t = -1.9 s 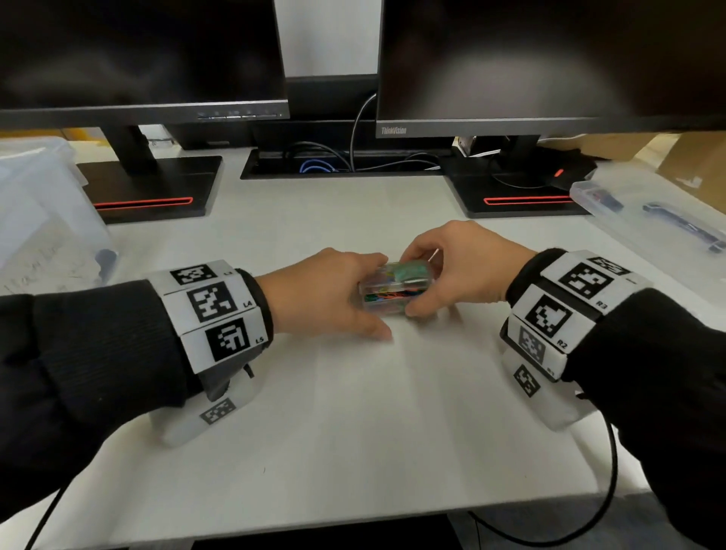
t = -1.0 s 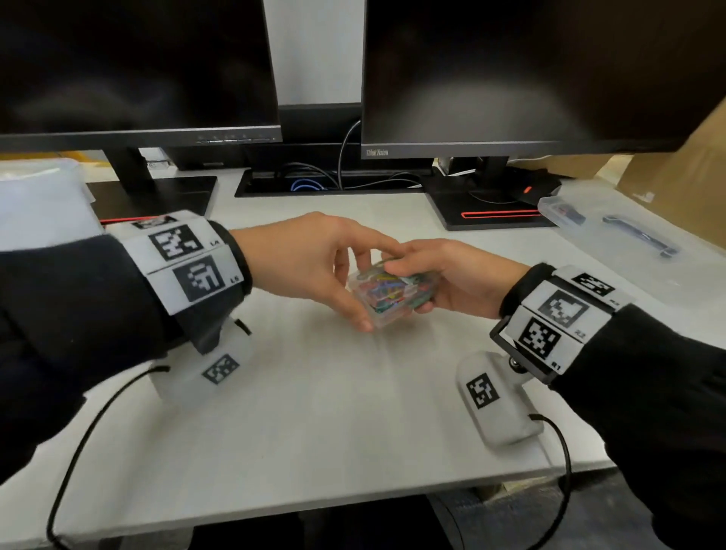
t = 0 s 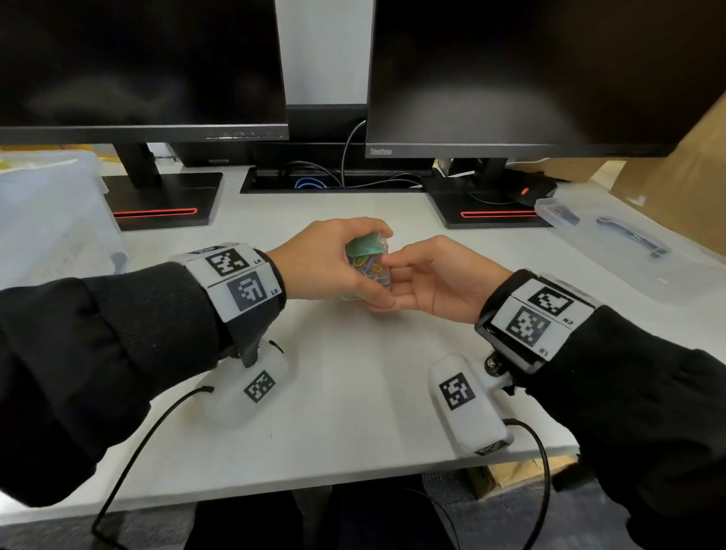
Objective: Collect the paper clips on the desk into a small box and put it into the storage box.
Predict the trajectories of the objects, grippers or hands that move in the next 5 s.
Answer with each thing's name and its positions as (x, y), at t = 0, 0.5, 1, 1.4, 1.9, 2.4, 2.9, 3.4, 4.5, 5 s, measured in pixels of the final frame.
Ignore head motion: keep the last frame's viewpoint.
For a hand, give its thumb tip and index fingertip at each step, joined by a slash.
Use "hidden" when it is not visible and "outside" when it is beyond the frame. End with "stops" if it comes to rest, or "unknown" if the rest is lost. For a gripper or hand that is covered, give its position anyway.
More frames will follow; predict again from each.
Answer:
small clear box of colored paper clips: (368, 263) (371, 261) (368, 247) (368, 244) (373, 252) (372, 257) (363, 280) (372, 287) (348, 311) (353, 314)
red paper clip: hidden hidden hidden hidden hidden (368, 377) (368, 377) (368, 377) (368, 361) (363, 295)
left hand: (393, 296)/(396, 231) (399, 307)/(395, 228) (403, 270)/(377, 213) (394, 277)/(384, 208) (383, 287)/(387, 220) (400, 288)/(400, 228) (376, 314)/(387, 257) (379, 326)/(413, 258) (340, 253)/(343, 260) (349, 262)/(353, 265)
right hand: (378, 263)/(351, 269) (380, 270)/(361, 273) (378, 228)/(352, 247) (373, 252)/(356, 243) (376, 242)/(348, 247) (374, 233)/(348, 248) (376, 259)/(351, 282) (378, 304)/(361, 272) (372, 370)/(374, 365) (357, 282)/(366, 280)

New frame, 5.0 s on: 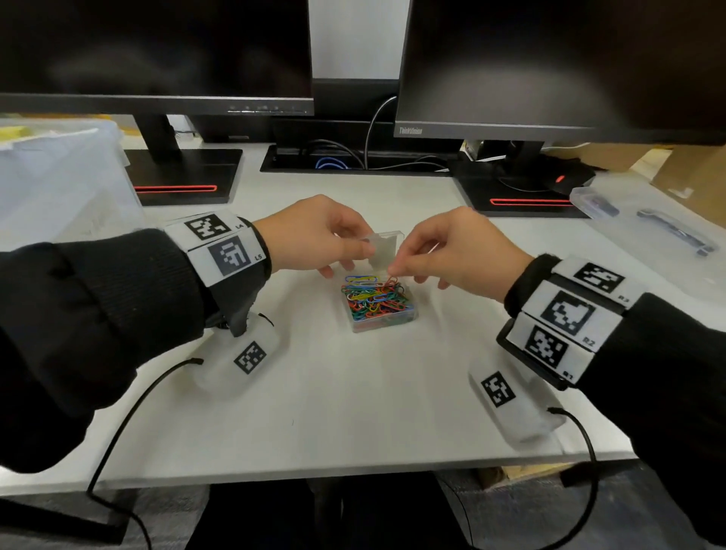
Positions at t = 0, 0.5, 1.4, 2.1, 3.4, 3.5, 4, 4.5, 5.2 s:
small clear box of colored paper clips: (378, 302) (384, 303) (392, 296) (388, 298) hidden hidden hidden hidden hidden
left hand: (376, 247)/(379, 250) (385, 318)/(402, 296) (400, 316)/(406, 285) (390, 326)/(403, 292) unknown
right hand: (385, 269)/(394, 266) (408, 320)/(391, 277) (390, 317)/(390, 293) (385, 321)/(382, 289) unknown

